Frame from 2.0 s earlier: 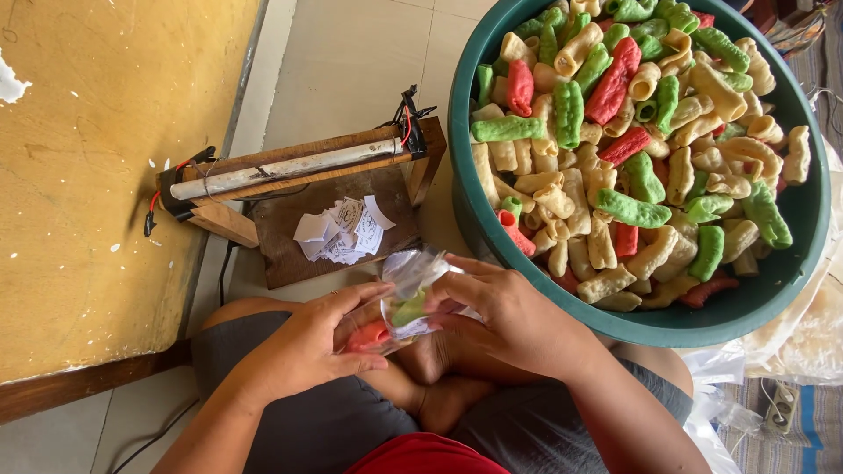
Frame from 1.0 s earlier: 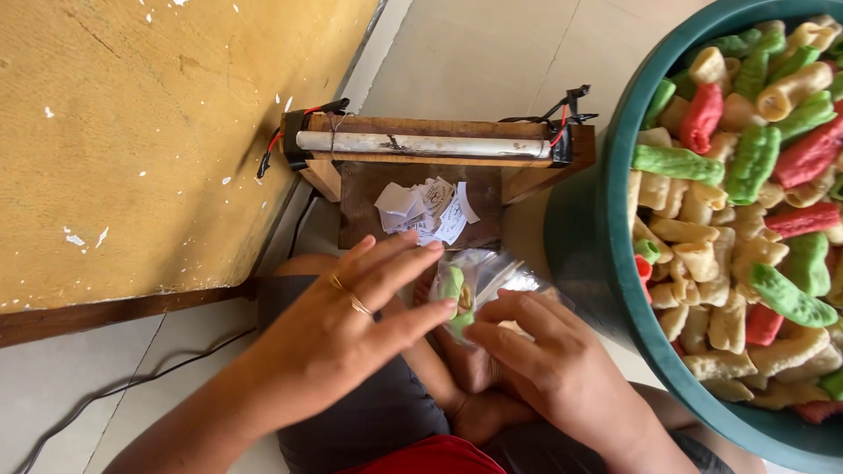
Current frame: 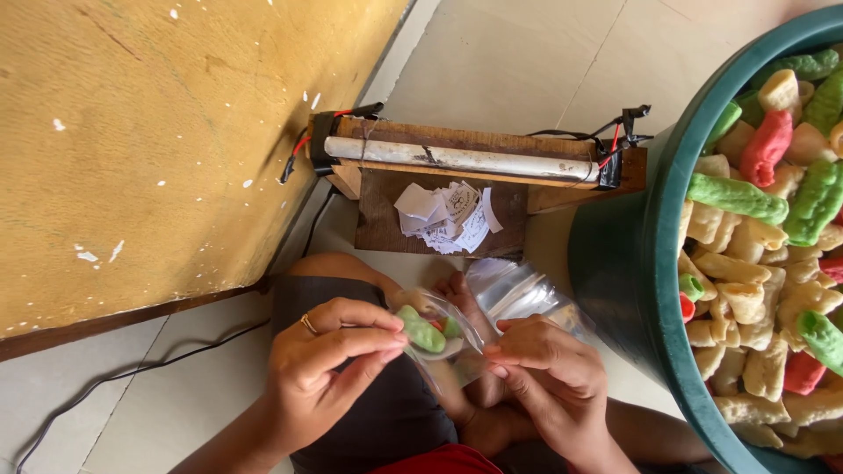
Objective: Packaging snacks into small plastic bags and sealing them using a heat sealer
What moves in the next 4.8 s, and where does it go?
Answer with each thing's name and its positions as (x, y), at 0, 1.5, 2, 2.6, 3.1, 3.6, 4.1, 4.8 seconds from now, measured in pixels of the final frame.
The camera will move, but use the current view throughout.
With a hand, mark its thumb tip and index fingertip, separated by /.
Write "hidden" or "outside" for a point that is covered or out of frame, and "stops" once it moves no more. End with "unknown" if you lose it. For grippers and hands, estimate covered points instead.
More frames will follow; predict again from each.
clear plastic bag with snacks and label: (436, 337) (490, 248) (493, 244) (490, 243) (486, 258) (475, 371) hidden hidden
left hand: (394, 346)/(402, 341) (455, 179)/(453, 186) (453, 177)/(449, 180) (451, 175)/(448, 179) (455, 194)/(455, 195) (463, 351)/(465, 348) (128, 314)/(124, 309) (344, 328)/(385, 308)
right hand: (499, 368)/(489, 360) (559, 183)/(560, 193) (560, 180)/(560, 186) (561, 182)/(563, 185) (575, 216)/(566, 216) (507, 405)/(507, 357) (565, 301)/(557, 278) (540, 300)/(554, 288)

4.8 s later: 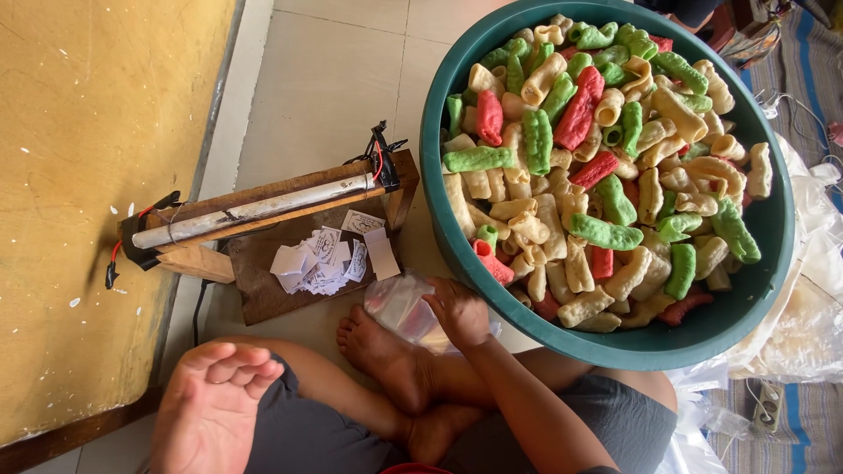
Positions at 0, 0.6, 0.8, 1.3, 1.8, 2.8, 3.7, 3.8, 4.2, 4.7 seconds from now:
small clear plastic bag: hidden hidden hidden (432, 338) (402, 370) (384, 320) (336, 322) (330, 328) (351, 321) (377, 333)
handful of green and beige tube snacks: (605, 233) (605, 233) (605, 233) (605, 233) (605, 233) (605, 233) (596, 230) (593, 228) (598, 201) (572, 213)
left hand: (190, 384)/(226, 351) (346, 386)/(370, 359) (381, 391)/(395, 367) (417, 359)/(425, 341) (361, 338)/(362, 332) (326, 345)/(320, 345) (295, 329)/(289, 313) (290, 330)/(285, 303) (319, 330)/(329, 319) (370, 332)/(383, 333)
right hand: (424, 296)/(430, 281) (435, 304)/(437, 291) (442, 300)/(447, 309) (431, 346)/(432, 314) (443, 358)/(446, 361) (442, 330)/(459, 311) (598, 251)/(597, 205) (594, 246)/(594, 203) (564, 229)/(609, 181) (564, 250)/(571, 195)

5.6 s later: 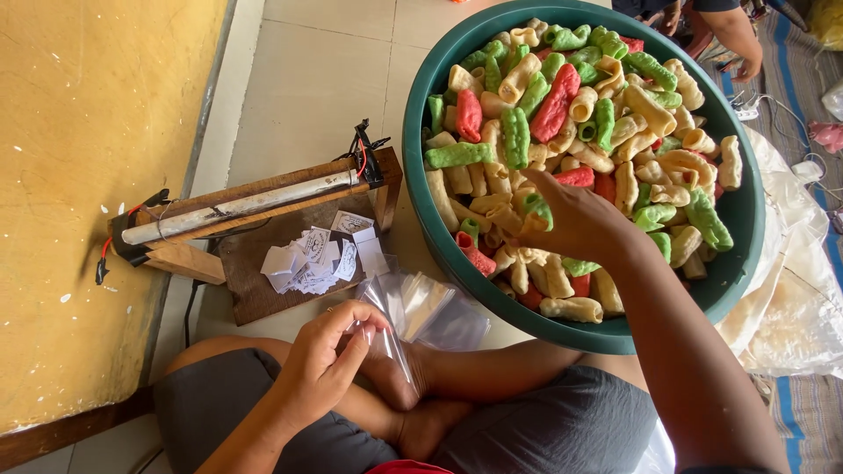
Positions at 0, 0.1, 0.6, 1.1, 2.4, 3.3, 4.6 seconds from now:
small clear plastic bag: (383, 329) (383, 326) (388, 320) (402, 290) (409, 309) (408, 309) (397, 300)
handful of green and beige tube snacks: (533, 215) (530, 216) (531, 236) (525, 259) (427, 288) (410, 305) (392, 298)
left hand: (366, 330)/(385, 332) (364, 330)/(384, 332) (369, 323)/(391, 324) (403, 296)/(406, 295) (397, 306)/(402, 268) (372, 296)/(377, 259) (398, 319)/(389, 270)
right hand: (514, 242)/(525, 176) (514, 250)/(515, 170) (509, 262)/(515, 206) (525, 266)/(526, 211) (414, 286)/(431, 256) (426, 337)/(404, 273) (401, 326)/(394, 320)

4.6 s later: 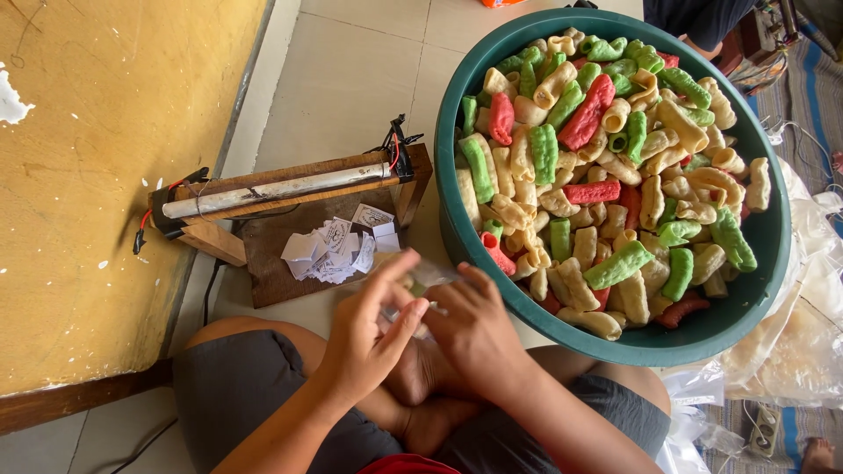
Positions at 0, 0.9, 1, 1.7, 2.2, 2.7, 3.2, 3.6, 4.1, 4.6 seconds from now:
small clear plastic bag: (421, 292) (413, 291) (412, 288) (420, 283) (399, 310) (368, 294) (417, 304) (419, 335) (369, 355) (357, 392)
handful of green and beige tube snacks: (419, 290) (406, 299) (402, 298) (414, 267) (392, 317) (375, 323) (398, 316) (391, 327) (351, 352) (325, 393)
red tube snack: (591, 192) (591, 192) (591, 192) (591, 192) (591, 192) (590, 199) (471, 260) (416, 329) (375, 363) (348, 410)
left hand: (423, 310)/(418, 262) (381, 327)/(381, 295) (376, 322)/(373, 297) (405, 332)/(363, 249) (414, 348)/(405, 302) (376, 334)/(386, 292) (408, 350)/(407, 295) (402, 350)/(410, 301) (373, 400)/(382, 336) (328, 453)/(363, 386)
right hand: (421, 319)/(415, 313) (443, 290)/(443, 290) (445, 289)/(444, 294) (427, 275)/(429, 277) (494, 251)/(492, 253) (622, 208)/(607, 184) (492, 253)/(479, 255) (453, 351)/(423, 321) (398, 356)/(400, 353) (304, 259)/(294, 248)

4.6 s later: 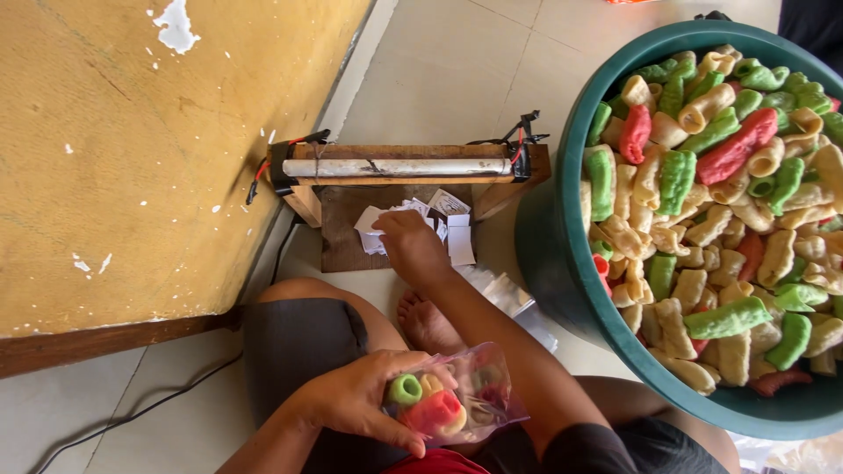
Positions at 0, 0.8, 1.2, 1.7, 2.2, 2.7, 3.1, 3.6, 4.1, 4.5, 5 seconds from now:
small clear plastic bag: (450, 398) (444, 379) (450, 360) (433, 326) (485, 377) (485, 374) (481, 373) (473, 343) (451, 312) (446, 321) (409, 335)
handful of green and beige tube snacks: (418, 390) (416, 377) (427, 367) (422, 337) (447, 372) (459, 372) (460, 368) (462, 341) (432, 316) (432, 314) (405, 316)
red tube snack: (433, 411) (431, 393) (446, 377) (446, 333) (475, 387) (496, 380) (501, 366) (487, 346) (459, 311) (441, 327) (396, 333)
small white printed paper label: hidden (444, 204) (462, 214) (510, 277) (510, 393) (505, 401) (482, 389) (479, 360) (453, 334) (445, 341) (410, 356)
left hand: (420, 454)/(454, 391) (424, 434)/(450, 367) (447, 416)/(465, 360) (447, 373)/(447, 312) (458, 415)/(464, 341) (475, 425)/(480, 318) (471, 405)/(469, 337) (482, 374)/(476, 318) (464, 358)/(459, 300) (430, 341)/(417, 309) (373, 335)/(378, 301)
right hand: (385, 238)/(378, 226) (438, 213)/(445, 204) (454, 215)/(465, 210) (538, 278)/(509, 269) (528, 389)/(548, 378) (514, 406)/(518, 395) (512, 397)/(513, 385) (496, 350)/(503, 348) (503, 349)/(492, 311) (487, 347)/(489, 340) (463, 350)/(458, 334)

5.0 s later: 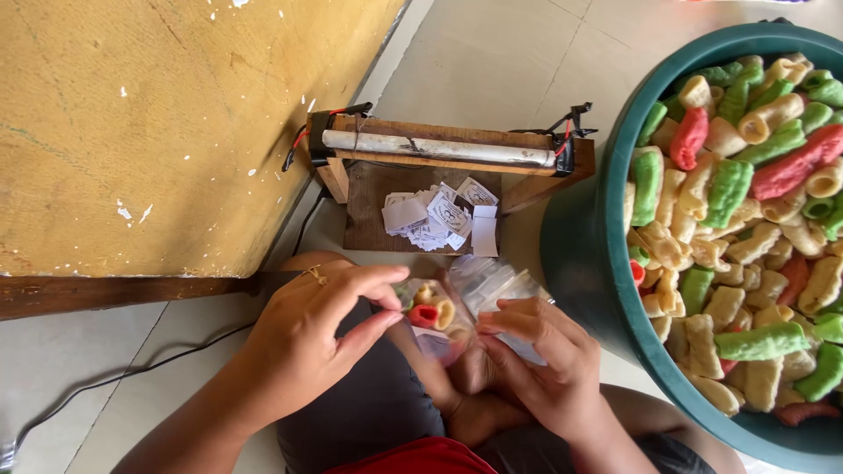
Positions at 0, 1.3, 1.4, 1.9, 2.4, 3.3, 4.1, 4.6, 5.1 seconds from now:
small clear plastic bag: (433, 320) (440, 276) (449, 261) (466, 227) (468, 223) (466, 226) (471, 299) (473, 460) outside
handful of green and beige tube snacks: (431, 300) (432, 265) (439, 257) (442, 248) (443, 248) (442, 247) (444, 304) hidden hidden
red tube snack: (423, 316) (438, 279) (442, 266) (458, 262) (461, 263) (459, 264) (465, 303) hidden hidden
small white printed paper label: (432, 341) (437, 295) (444, 283) (470, 237) (472, 235) (470, 235) (463, 323) hidden hidden
left hand: (398, 315)/(407, 282) (388, 285)/(394, 279) (400, 261)/(402, 261) (431, 172)/(430, 177) (435, 170)/(434, 174) (433, 171)/(433, 174) (420, 281)/(425, 281) unknown
right hand: (486, 341)/(482, 324) (493, 298)/(494, 292) (497, 266)/(499, 266) (524, 172)/(524, 184) (524, 169)/(524, 178) (526, 174)/(527, 180) (554, 300)/(542, 296) outside outside/(492, 419)

